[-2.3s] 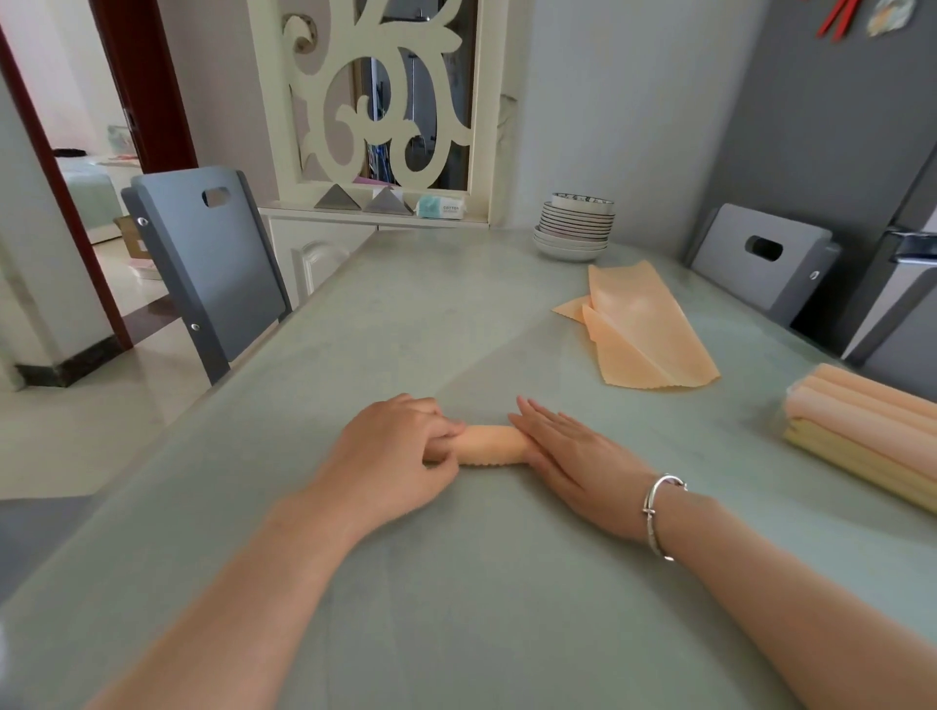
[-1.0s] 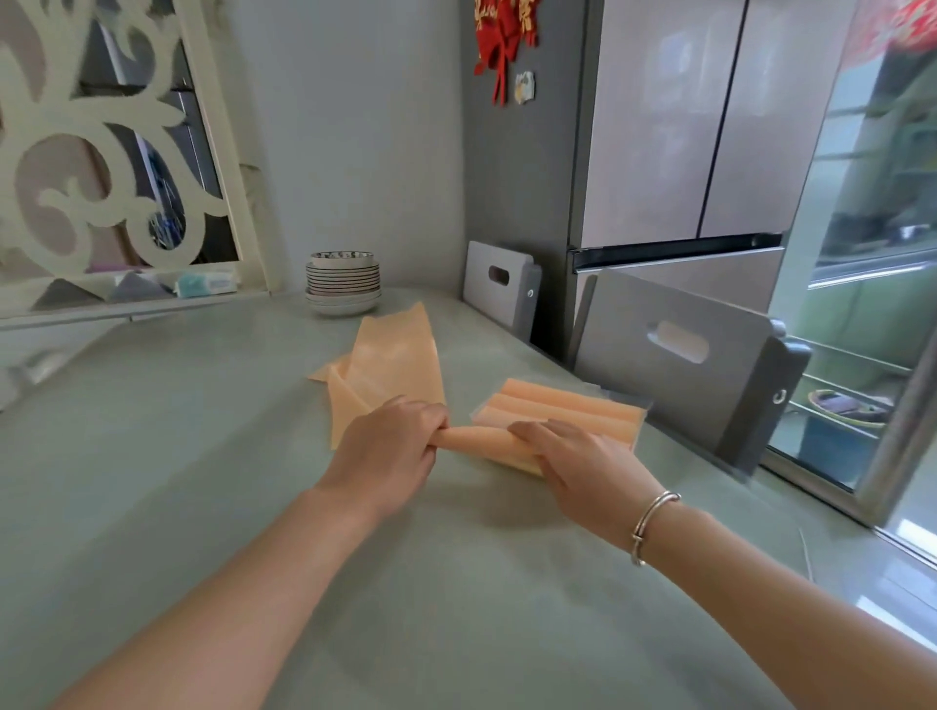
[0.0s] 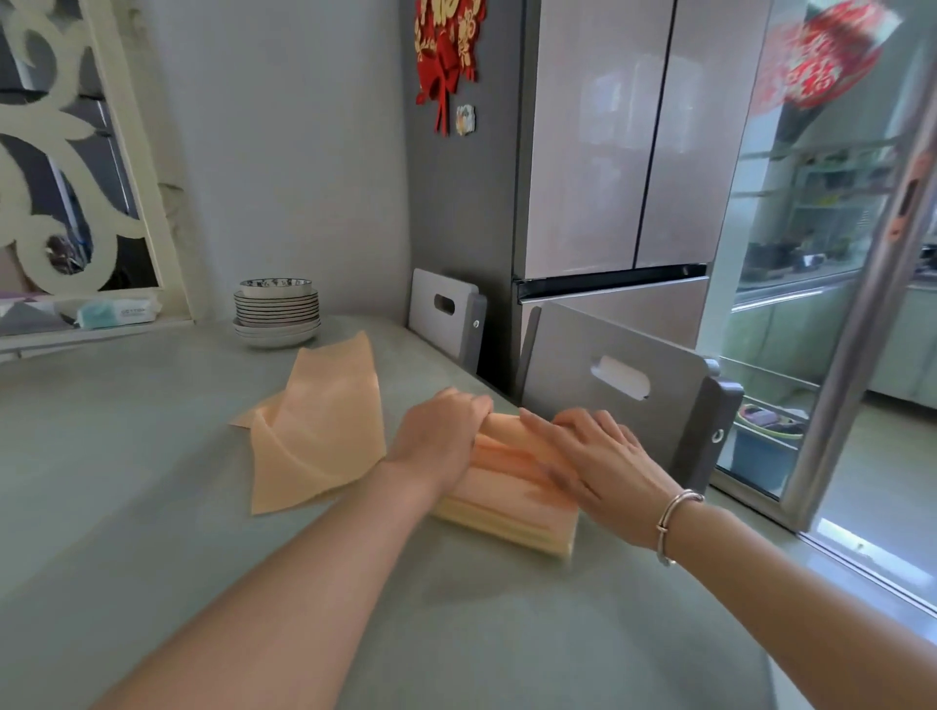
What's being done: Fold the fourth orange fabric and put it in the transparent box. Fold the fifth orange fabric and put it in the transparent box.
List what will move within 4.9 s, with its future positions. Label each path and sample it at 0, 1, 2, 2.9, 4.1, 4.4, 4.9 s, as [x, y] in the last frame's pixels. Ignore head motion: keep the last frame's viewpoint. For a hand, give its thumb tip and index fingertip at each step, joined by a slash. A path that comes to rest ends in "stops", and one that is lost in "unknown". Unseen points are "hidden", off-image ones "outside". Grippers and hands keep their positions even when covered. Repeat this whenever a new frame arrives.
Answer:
orange fabric: [512, 432] [519, 455] [499, 424] [517, 440] [525, 447] [530, 454] [491, 442]
left hand: [460, 419]/[483, 420] [495, 439]/[492, 413] [443, 454]/[468, 437] [501, 426]/[506, 432] [514, 405]/[500, 412] [510, 428]/[505, 404] [418, 379]/[419, 368]
right hand: [543, 462]/[523, 411] [546, 437]/[524, 422] [539, 447]/[534, 414] [534, 446]/[538, 433] [549, 417]/[569, 439] [558, 438]/[556, 420] [519, 402]/[516, 386]

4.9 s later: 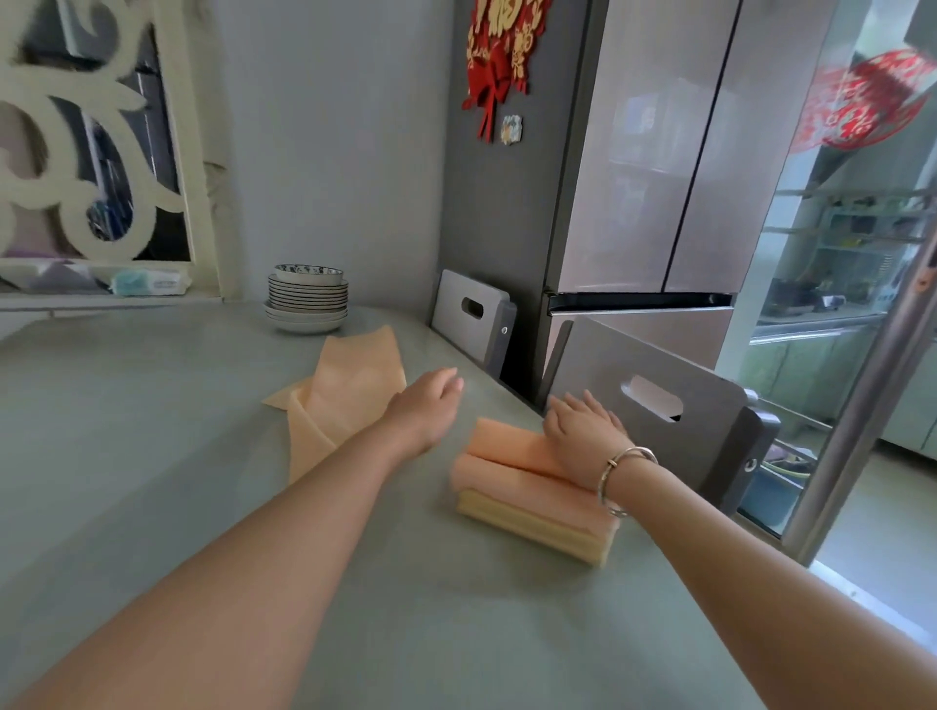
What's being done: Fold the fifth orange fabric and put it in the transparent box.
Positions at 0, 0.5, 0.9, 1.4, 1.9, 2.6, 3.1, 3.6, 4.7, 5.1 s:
orange fabric: [347, 392] [327, 403] [261, 430] [177, 488] [147, 541] [168, 567] [175, 588] [172, 363] [100, 556] [84, 637]
left hand: [457, 378]/[455, 367] [7, 536]/[33, 540] [50, 546]/[51, 478] [75, 619]/[124, 570] [135, 620]/[81, 600] outside outside [4, 323]/[34, 298] outside outside
right hand: [554, 411]/[548, 395] [270, 467]/[306, 431] [201, 517]/[168, 504] [182, 588]/[155, 584] [224, 560]/[198, 536] [258, 473]/[234, 480] [265, 537]/[266, 515] [278, 317]/[242, 279] [302, 568]/[310, 567] [294, 558]/[310, 584]

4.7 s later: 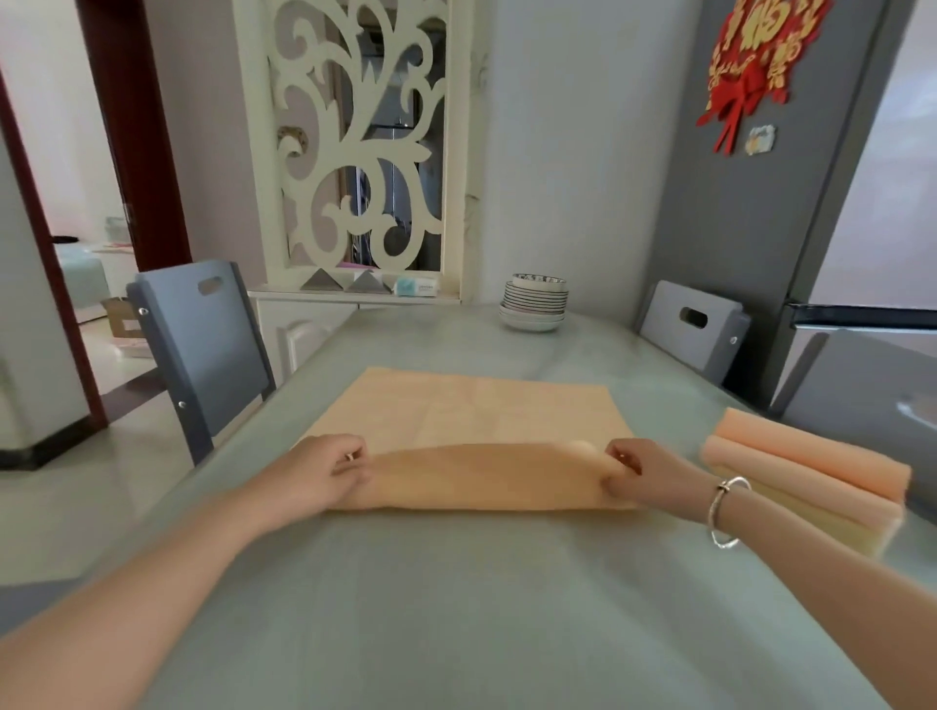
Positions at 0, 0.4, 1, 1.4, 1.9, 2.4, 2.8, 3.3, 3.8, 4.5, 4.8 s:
orange fabric: [480, 442] [471, 488] [469, 472] [466, 470] [465, 469] [451, 477] [452, 471] [457, 486] [461, 494] [503, 494] [513, 525]
left hand: [368, 469]/[359, 478] [380, 495]/[355, 498] [387, 437]/[368, 444] [367, 432]/[340, 443] [362, 433]/[354, 428] [414, 448]/[401, 420] [412, 447]/[391, 410] [336, 483]/[365, 466] [339, 514]/[367, 483] [471, 482]/[457, 454] [493, 460]/[498, 438]
right hand: [602, 482]/[615, 478] [599, 473]/[610, 492] [594, 446]/[592, 442] [593, 439]/[592, 437] [587, 443]/[592, 429] [514, 418]/[508, 395] [504, 411]/[504, 405] [547, 466]/[538, 461] [588, 520]/[579, 521] [563, 508]/[556, 534] [548, 519]/[510, 522]

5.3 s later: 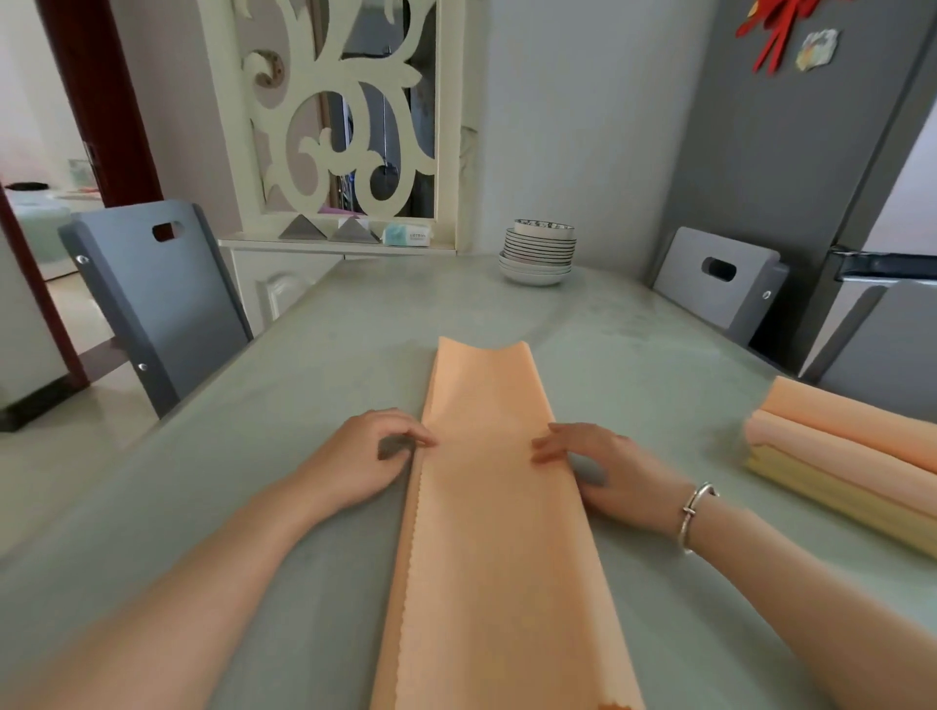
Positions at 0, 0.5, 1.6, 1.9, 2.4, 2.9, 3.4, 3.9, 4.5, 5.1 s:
orange fabric: [490, 498] [496, 479] [510, 409] [509, 410] [500, 408] [477, 424] [487, 416] [487, 421] stops
left hand: [401, 452]/[437, 444] [419, 416]/[422, 439] [465, 406]/[420, 435] [446, 408]/[428, 438] [442, 407]/[423, 439] [413, 438]/[383, 438] [442, 460]/[447, 463] [430, 430]/[411, 454] [425, 443]/[445, 442] [431, 439]/[419, 449]
right hand: [560, 474]/[533, 455] [564, 440]/[563, 464] [560, 376]/[575, 392] [573, 397]/[576, 392] [535, 403]/[541, 373] [559, 475]/[535, 464] [559, 457]/[563, 456] [560, 432]/[567, 453] [567, 465]/[539, 451] [565, 442]/[563, 451]

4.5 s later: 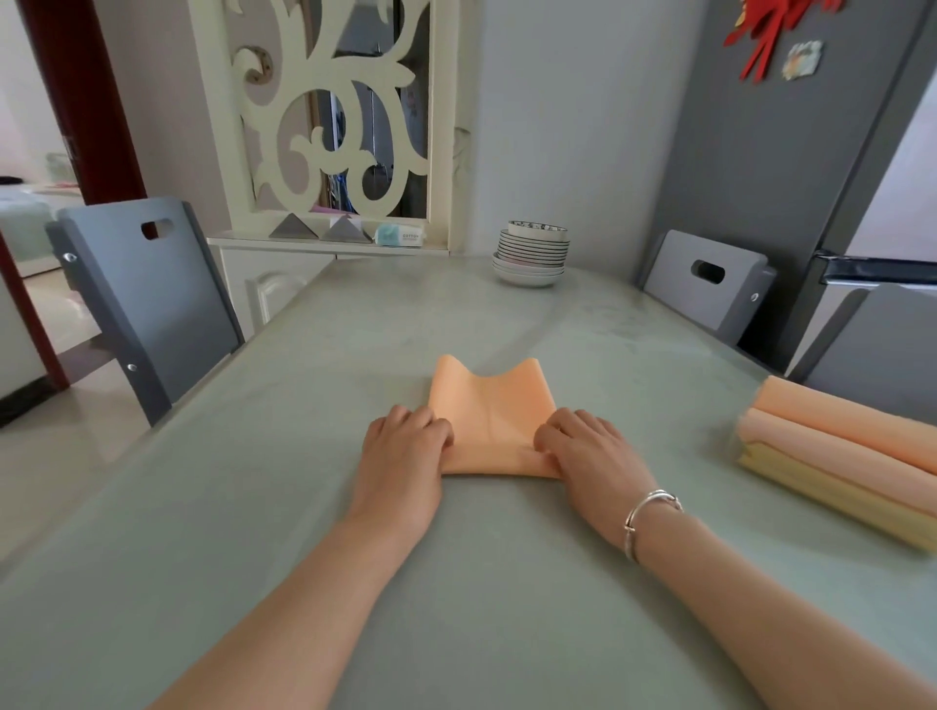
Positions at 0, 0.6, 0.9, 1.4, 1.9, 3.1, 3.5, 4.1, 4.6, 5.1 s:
orange fabric: [492, 422] [493, 423] [492, 428] [491, 425] [492, 436] [494, 456] [495, 459] [514, 463] [823, 419] [849, 444]
left hand: [429, 443]/[450, 442] [436, 439]/[425, 449] [434, 435]/[409, 432] [446, 458]/[449, 431] [425, 435]/[403, 467] [436, 434]/[402, 466] [432, 433]/[399, 421] [464, 461]/[468, 454] [718, 398]/[728, 412] [757, 407]/[785, 402]
right hand: [569, 463]/[542, 450] [568, 441]/[566, 450] [553, 441]/[564, 448] [568, 467]/[542, 442] [557, 449]/[573, 457] [558, 442]/[575, 459] [559, 431]/[578, 438] [577, 470]/[552, 449] outside/[904, 446] outside

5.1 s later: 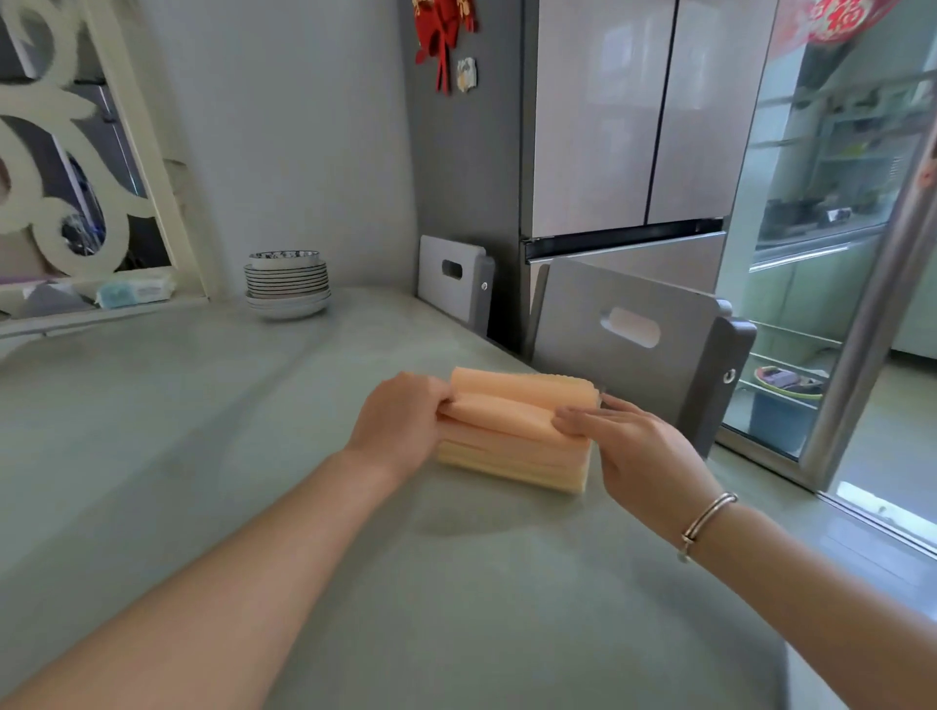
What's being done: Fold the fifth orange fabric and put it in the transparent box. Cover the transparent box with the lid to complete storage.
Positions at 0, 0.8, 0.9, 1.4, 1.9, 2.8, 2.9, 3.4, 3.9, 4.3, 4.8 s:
orange fabric: [524, 386] [513, 387] [519, 389] [452, 406] [216, 467] [229, 476] [226, 473] hidden hidden hidden hidden
orange fabric: [507, 417] [508, 421] [514, 423] [453, 440] [219, 509] [239, 514] [239, 511] [233, 501] stops
transparent box with hinged lid: [515, 452] [511, 449] [515, 451] [456, 465] [231, 538] [249, 537] [247, 532] [217, 520] [219, 520] [206, 531] [201, 536]
left hand: [427, 407]/[457, 393] [454, 364]/[444, 407] [469, 368]/[449, 396] [405, 400]/[391, 389] [146, 458]/[132, 462] [134, 478]/[156, 471] [112, 499]/[134, 453] [103, 491]/[127, 453] [150, 472]/[132, 448] [159, 474]/[178, 442] [169, 572]/[203, 465]
right hand: [599, 441]/[561, 420] [581, 372]/[569, 424] [586, 372]/[577, 420] [510, 390]/[530, 394] [261, 439]/[291, 442] [296, 449]/[327, 429] [293, 448]/[307, 425] [263, 419]/[249, 442] [220, 467]/[281, 447] [272, 509]/[267, 454] [304, 517]/[278, 454]

